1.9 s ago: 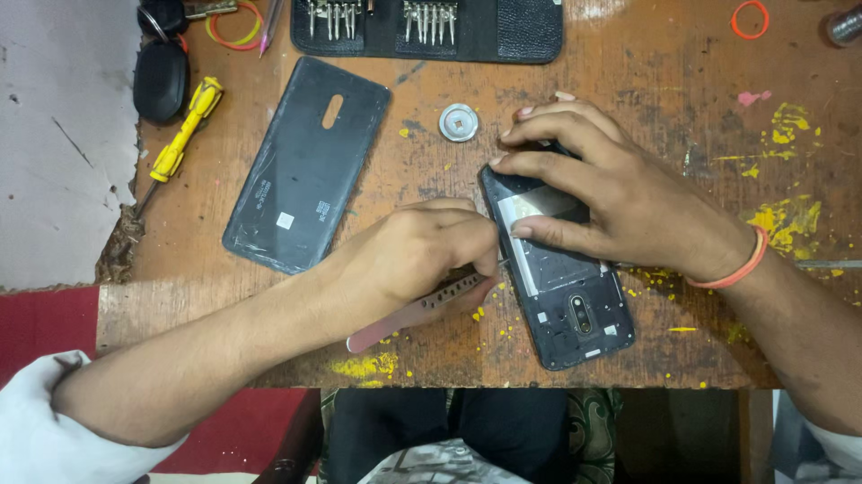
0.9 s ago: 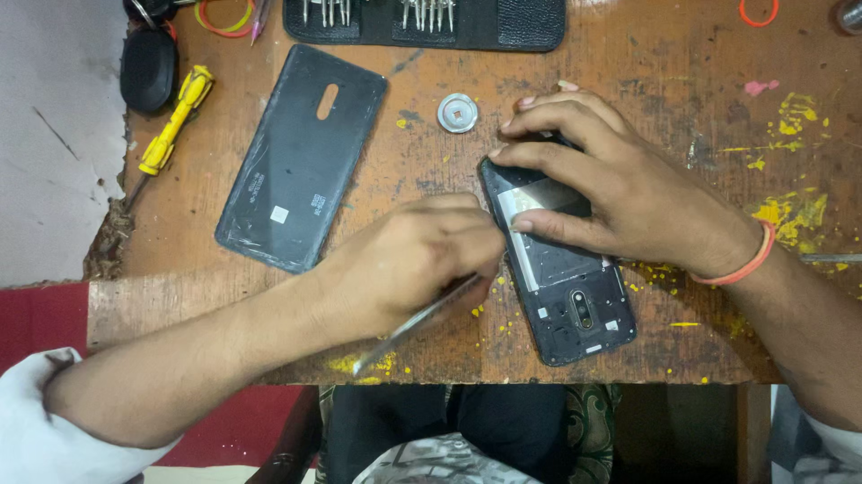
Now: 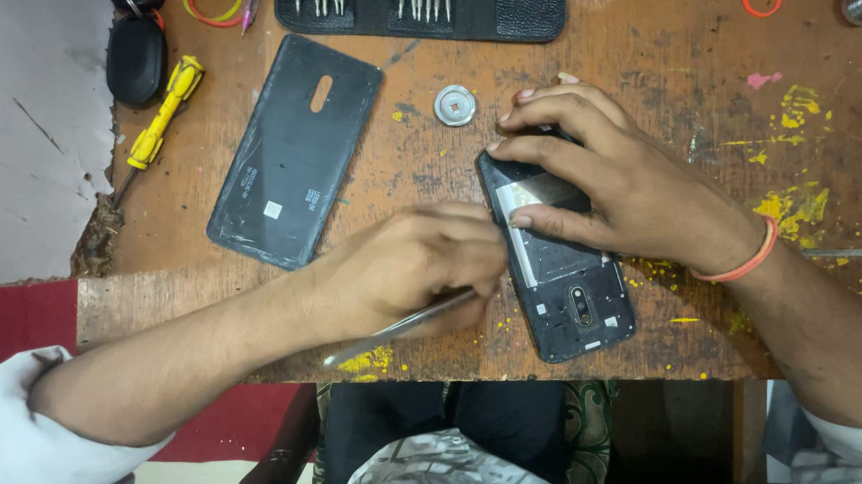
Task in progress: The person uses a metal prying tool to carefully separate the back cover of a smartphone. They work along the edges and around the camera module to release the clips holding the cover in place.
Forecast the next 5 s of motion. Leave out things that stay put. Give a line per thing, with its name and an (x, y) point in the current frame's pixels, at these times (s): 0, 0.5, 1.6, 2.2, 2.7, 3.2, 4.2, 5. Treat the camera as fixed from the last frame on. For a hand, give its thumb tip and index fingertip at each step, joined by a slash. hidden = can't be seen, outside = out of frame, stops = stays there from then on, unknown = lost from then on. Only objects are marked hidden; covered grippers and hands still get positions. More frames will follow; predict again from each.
metal tweezers with perforated handle: (418, 317) (426, 317) (438, 273) (436, 275) (439, 271) (437, 281) stops
left hand: (488, 305)/(473, 297) (483, 305)/(491, 279) (493, 267)/(481, 251) (499, 269)/(486, 259) (496, 261)/(483, 254) (498, 282)/(486, 272) (499, 269)/(484, 259) (491, 273)/(477, 260)
right hand: (521, 231)/(500, 159) (520, 226)/(493, 196) (539, 199)/(517, 171) stops

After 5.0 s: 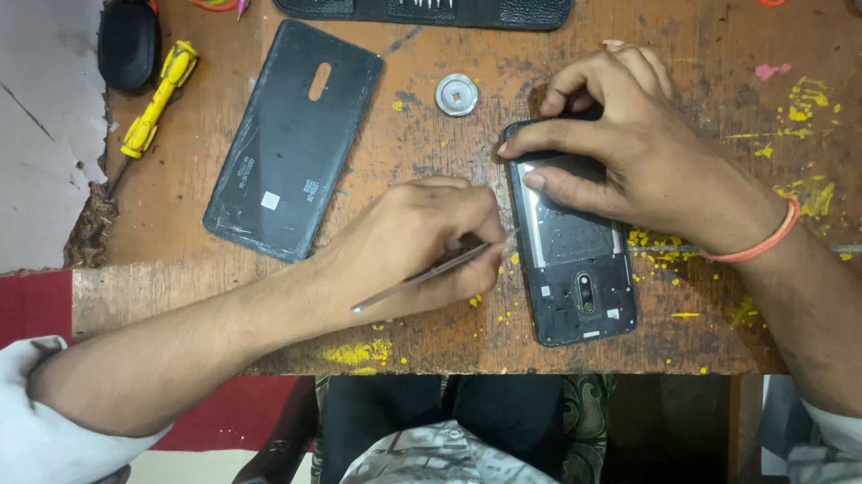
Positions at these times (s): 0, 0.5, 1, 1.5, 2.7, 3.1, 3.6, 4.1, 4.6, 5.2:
metal tweezers with perforated handle: (436, 270) (400, 234) (408, 232) (422, 243) (440, 259) (435, 265) (437, 263) (442, 266) (446, 306) (453, 312)
left hand: (492, 265)/(478, 252) (473, 223)/(456, 219) (482, 223)/(465, 213) (485, 237)/(466, 220) (494, 260)/(486, 246) (490, 265)/(488, 256) (492, 266)/(485, 246) (488, 267)/(485, 246) (501, 286)/(500, 287) (506, 298)/(497, 293)
right hand: (538, 192)/(521, 160) (568, 256)/(534, 229) (574, 248)/(549, 246) (568, 255)/(555, 248) (530, 214)/(500, 167) (528, 217)/(499, 168) (575, 271)/(550, 232) (587, 275)/(584, 233) (581, 263)/(535, 209) (581, 265)/(535, 210)

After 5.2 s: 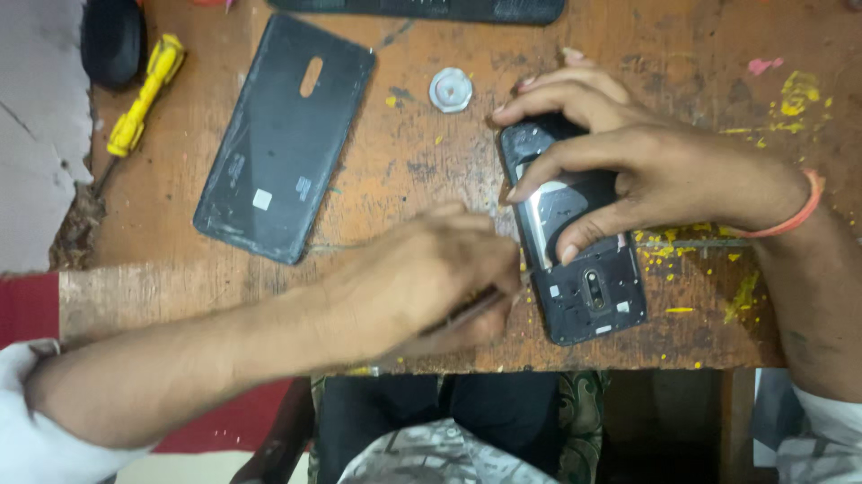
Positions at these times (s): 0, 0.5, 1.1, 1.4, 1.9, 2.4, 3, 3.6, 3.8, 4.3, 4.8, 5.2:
metal tweezers with perforated handle: (451, 320) (450, 317) (451, 330) (452, 330) (453, 339) (446, 328) (450, 324) (454, 344) stops
left hand: (504, 305)/(495, 300) (496, 300)/(495, 292) (498, 317)/(494, 302) (497, 323)/(496, 304) (498, 323)/(486, 315) (500, 308)/(494, 303) (496, 315)/(488, 298) (494, 326)/(493, 315) (508, 322)/(495, 303) (499, 317)/(492, 308) (500, 314)/(495, 314) (498, 330)/(496, 317)

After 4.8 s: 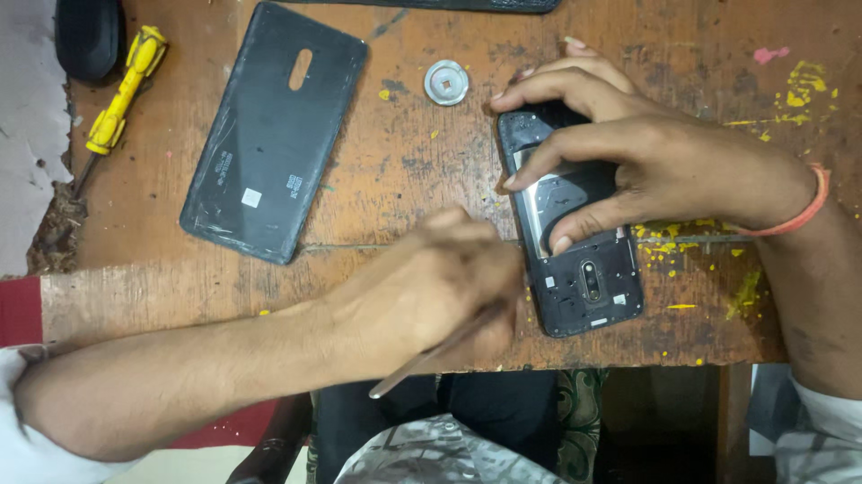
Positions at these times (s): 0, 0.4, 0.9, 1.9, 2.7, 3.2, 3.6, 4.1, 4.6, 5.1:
metal tweezers with perforated handle: (450, 342) (454, 346) (449, 339) (483, 257) (490, 233) (579, 171) (557, 154) (549, 139) (567, 138) (566, 121)
left hand: (501, 311)/(497, 311) (500, 327)/(498, 315) (503, 314)/(495, 307) (539, 305)/(523, 294) (535, 273)/(512, 259) (565, 273)/(517, 236) (559, 264)/(515, 216) (562, 237)/(519, 204) (572, 244)/(504, 218) (571, 227)/(525, 212)
right hand: (572, 259)/(531, 204) (573, 256)/(532, 201) (571, 258)/(531, 204) (567, 251)/(529, 197) (568, 252)/(537, 196) (576, 242)/(536, 184) (570, 238)/(517, 157) (564, 244)/(511, 142) (567, 246)/(524, 158) (563, 243)/(524, 169)

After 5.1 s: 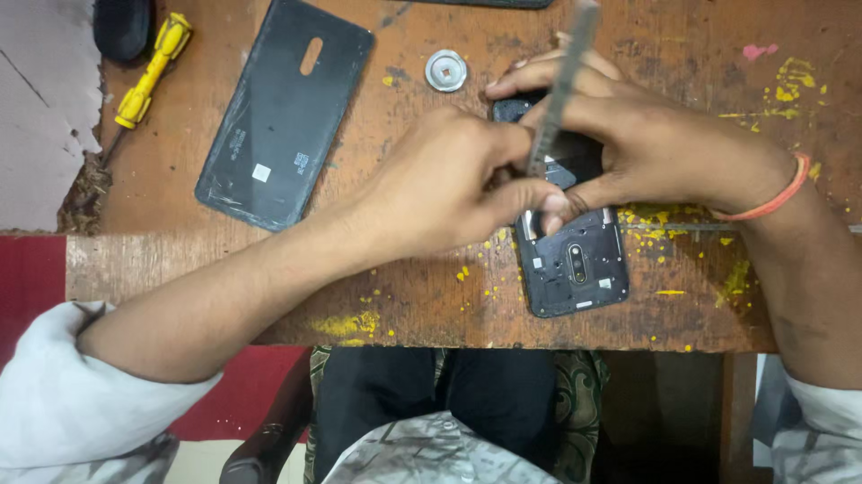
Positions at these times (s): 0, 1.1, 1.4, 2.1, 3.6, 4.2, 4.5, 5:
metal tweezers with perforated handle: (555, 108) (542, 97) (537, 93) (549, 100) (571, 152) (579, 184) (583, 199) (579, 207)
left hand: (559, 207)/(518, 194) (552, 192)/(534, 180) (550, 186)/(519, 177) (549, 185)/(532, 176) (570, 242)/(515, 225) (568, 279)/(509, 253) (569, 276)/(500, 256) (572, 286)/(503, 268)
right hand: (554, 227)/(518, 155) (551, 235)/(501, 136) (555, 238)/(501, 134) (560, 236)/(515, 151) (563, 230)/(506, 138) (547, 208)/(507, 138) stops

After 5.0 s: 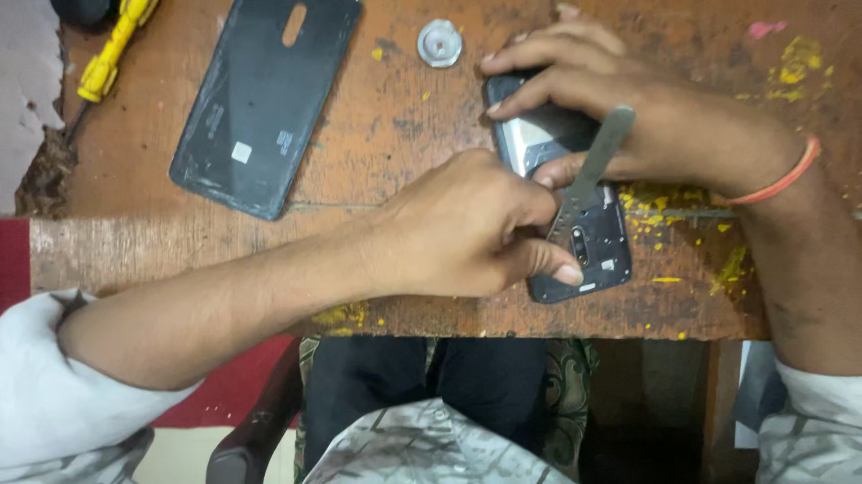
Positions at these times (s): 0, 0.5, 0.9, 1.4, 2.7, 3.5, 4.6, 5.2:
metal tweezers with perforated handle: (582, 191) (579, 179) (583, 167) (576, 153) (456, 32) (496, 134) stops
left hand: (573, 274)/(501, 256) (566, 266)/(491, 247) (568, 265)/(502, 247) (570, 251)/(505, 234) (519, 87)/(532, 61) (503, 134)/(525, 108) (486, 124)/(528, 107) (485, 126)/(527, 108)
right hand: (549, 196)/(507, 123) (548, 196)/(509, 124) (552, 199)/(512, 117) (547, 194)/(503, 129) (575, 232)/(527, 93) (524, 266)/(539, 259) (486, 282)/(514, 224) (490, 294)/(556, 213)

